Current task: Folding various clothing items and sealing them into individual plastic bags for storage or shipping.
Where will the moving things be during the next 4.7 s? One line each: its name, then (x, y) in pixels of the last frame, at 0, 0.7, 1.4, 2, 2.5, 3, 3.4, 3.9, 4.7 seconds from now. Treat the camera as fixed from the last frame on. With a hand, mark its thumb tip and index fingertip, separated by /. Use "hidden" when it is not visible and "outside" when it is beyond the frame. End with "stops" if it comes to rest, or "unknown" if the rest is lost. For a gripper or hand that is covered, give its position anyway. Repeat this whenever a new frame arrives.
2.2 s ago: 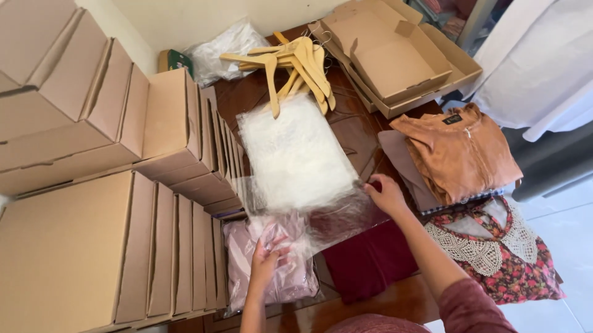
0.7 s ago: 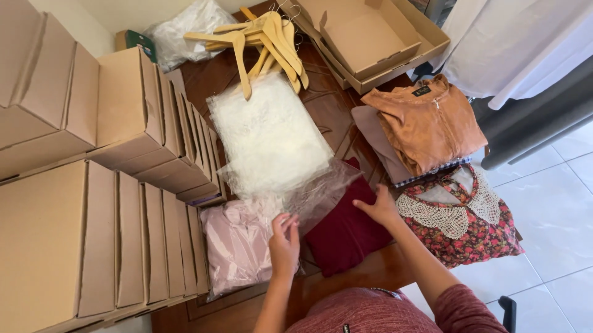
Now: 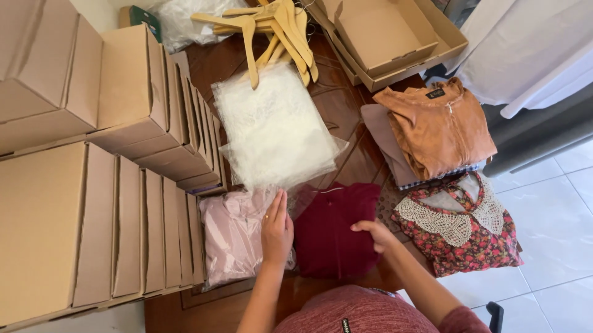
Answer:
folded maroon garment: (335, 229) (362, 188) (340, 189) (336, 194) (329, 197) (343, 186) (354, 173) (350, 171) (328, 187)
clear plastic bag: (287, 180) (292, 178) (292, 178) (288, 182) (285, 179) (298, 167) (329, 161) (343, 168) (334, 190)
left hand: (284, 213)/(283, 192) (303, 212)/(302, 184) (315, 221)/(316, 194) (325, 226)/(316, 202) (306, 220)/(309, 191) (319, 201)/(313, 178) (338, 219)/(349, 191) (353, 231)/(373, 201) (371, 265)/(408, 255)
right hand: (355, 228)/(347, 217) (380, 195)/(378, 189) (337, 192)/(317, 200) (361, 186)/(370, 192) (331, 205)/(337, 188) (347, 197)/(353, 184) (367, 181)/(372, 174) (370, 187)/(358, 179) (336, 183)/(337, 182)

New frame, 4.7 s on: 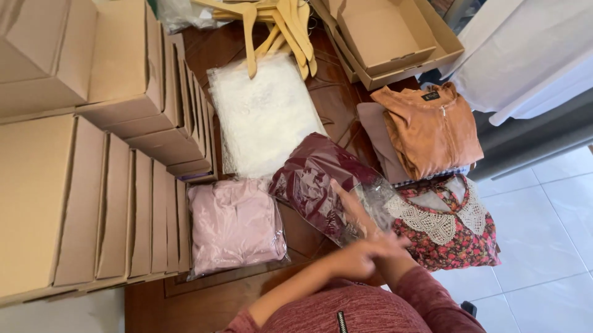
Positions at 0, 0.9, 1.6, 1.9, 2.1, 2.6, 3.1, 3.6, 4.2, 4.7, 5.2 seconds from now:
folded maroon garment: (324, 185) (329, 203) (320, 197) (326, 199) (332, 199) (333, 198) (334, 193) (339, 193) (331, 195) (331, 200) (337, 209)
clear plastic bag: (332, 188) (339, 200) (333, 183) (327, 189) (333, 190) (334, 191) (335, 189) (340, 187) (332, 188) (331, 183) (336, 198)
left hand: (364, 263)/(402, 255) (287, 263)/(287, 262) (296, 203)/(289, 179) (288, 185)/(280, 172) (279, 180)/(286, 179) (285, 186)/(282, 185) (279, 185)/(273, 187) (274, 179)/(269, 186) (271, 183)/(266, 183) (276, 172)/(268, 167) (300, 235)/(300, 195)
right hand: (333, 181)/(334, 180) (420, 178)/(420, 179) (354, 198)/(356, 186) (364, 198)/(370, 186) (390, 175)/(394, 178) (389, 188)/(391, 176) (393, 184)/(393, 175) (414, 162)/(413, 161) (379, 205)/(381, 173) (392, 172)/(390, 172) (388, 225)/(375, 186)

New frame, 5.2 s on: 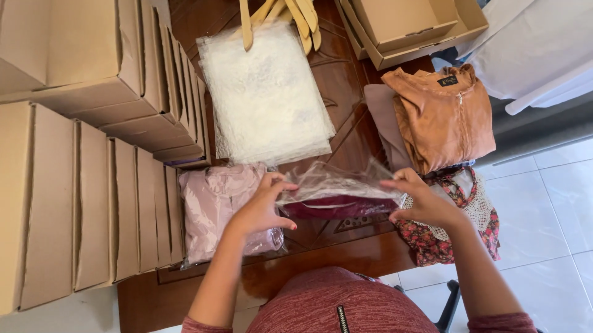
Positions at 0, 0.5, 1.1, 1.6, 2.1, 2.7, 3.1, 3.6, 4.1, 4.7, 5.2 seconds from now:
folded maroon garment: (338, 203) (320, 189) (232, 224) (233, 221) (232, 216) stops
clear plastic bag: (338, 191) (319, 183) (232, 224) (233, 221) (232, 216) stops
clear plastic bag: hidden hidden hidden hidden (275, 101) (313, 113) (305, 167) (309, 178) (383, 114) (418, 34) (409, 46)
left hand: (298, 229)/(299, 186) (274, 188)/(276, 185) (242, 203)/(212, 187) (237, 195)/(210, 181) (238, 196)/(215, 180) (306, 203)/(290, 179) (282, 199)/(264, 170) (254, 202)/(247, 178) (224, 197)/(220, 183) (241, 200)/(240, 186) (247, 198)/(250, 186)
right hand: (390, 222)/(380, 180) (366, 159)/(366, 157) (263, 174)/(264, 177) (303, 174)/(303, 170) (313, 153)/(317, 143) (317, 171)/(315, 172) (364, 177)/(377, 161) (359, 188)/(356, 184) (395, 150)/(396, 138) (408, 91)/(424, 82) (307, 142)/(320, 127)

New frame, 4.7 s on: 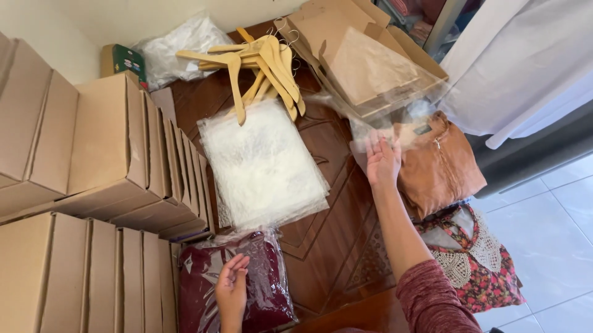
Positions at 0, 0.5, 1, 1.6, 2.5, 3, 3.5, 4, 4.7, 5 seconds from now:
clear plastic bag: (380, 93) (370, 119) stops
clear plastic bag: hidden hidden (265, 170) (265, 183) (271, 248) (299, 206) (345, 208) (336, 241) (271, 262) (271, 262)
folded orange blouse: (437, 165) (437, 165) (437, 165) (437, 165) (437, 165) (437, 165) (437, 165) (437, 165) (432, 170) (383, 212)
left hand: (243, 269)/(240, 255) (248, 267)/(250, 253) (261, 275)/(263, 263) (292, 265)/(282, 245) (250, 301)/(242, 263) (235, 258)/(230, 227) (327, 284)/(329, 271) (330, 280)/(323, 255) (348, 278)/(342, 254) (333, 235)/(344, 234)
right hand: (383, 141)/(396, 130) (301, 200)/(311, 184) (312, 193)/(308, 190) (313, 217)/(310, 214) (311, 210)/(311, 204) (360, 203)/(360, 201) (364, 235)/(362, 223) (357, 255)/(355, 244) (402, 199)/(398, 199) (356, 241)/(355, 238)

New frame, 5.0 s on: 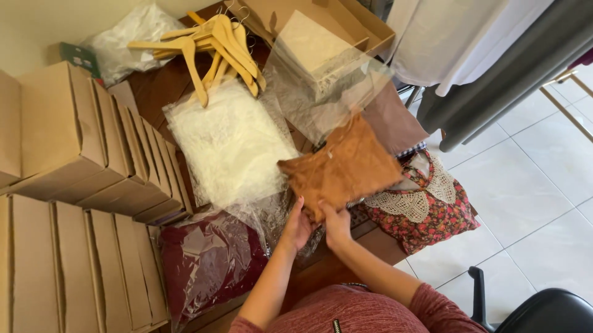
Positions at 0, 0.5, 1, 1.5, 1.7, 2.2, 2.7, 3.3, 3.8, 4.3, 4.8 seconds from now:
clear plastic bag: (283, 217) (283, 217) (283, 217) (283, 217) (243, 227) (244, 227) (237, 195) (238, 193) (238, 195) (239, 202) (246, 198)
folded orange blouse: (343, 168) (288, 220) (294, 230) (341, 218) (364, 208) (356, 214) (363, 210) (337, 216) (335, 215) (328, 197) (321, 205)
left hand: (301, 198)/(313, 197) (277, 230)/(280, 211) (258, 235)/(272, 214) (264, 219)/(263, 210) (261, 260)/(259, 227) (251, 253)/(255, 241) (263, 208)/(262, 207) (278, 210)/(274, 207) (284, 214)/(274, 203) (291, 227)/(276, 193) (283, 229)/(290, 213)
right hand: (323, 200)/(322, 199) (359, 225)/(351, 240) (333, 185)/(310, 200) (354, 214)/(352, 193) (373, 204)/(372, 181) (367, 214)/(376, 170) (380, 212)/(372, 178) (354, 219)/(347, 208) (345, 211)/(337, 214) (327, 210)/(324, 204) (334, 197)/(337, 183)

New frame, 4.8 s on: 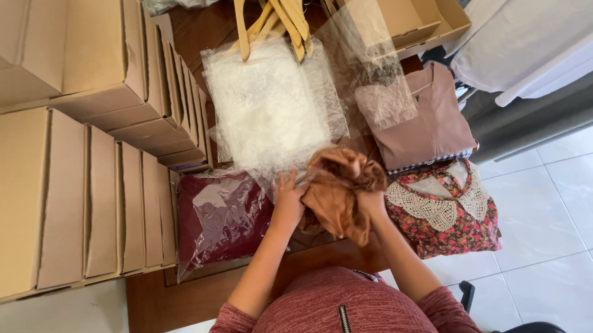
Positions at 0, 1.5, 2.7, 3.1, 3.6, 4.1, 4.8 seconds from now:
clear plastic bag: (278, 162) (280, 157) (298, 169) (327, 171) (325, 168) stops
folded orange blouse: (343, 190) (354, 194) (347, 184) (331, 169) (318, 162) (316, 158) (317, 157)
left hand: (300, 203)/(311, 189) (305, 196)/(303, 153) (336, 214)/(370, 177) (336, 226)/(364, 200) (324, 243)/(357, 211) (333, 239)/(368, 208) (352, 240)/(321, 218)
right hand: (356, 185)/(362, 172) (364, 192)/(369, 177) (351, 198)/(352, 190) (357, 197)/(339, 193) (330, 170)/(318, 171) (336, 165)/(333, 164) (304, 196)/(313, 174)

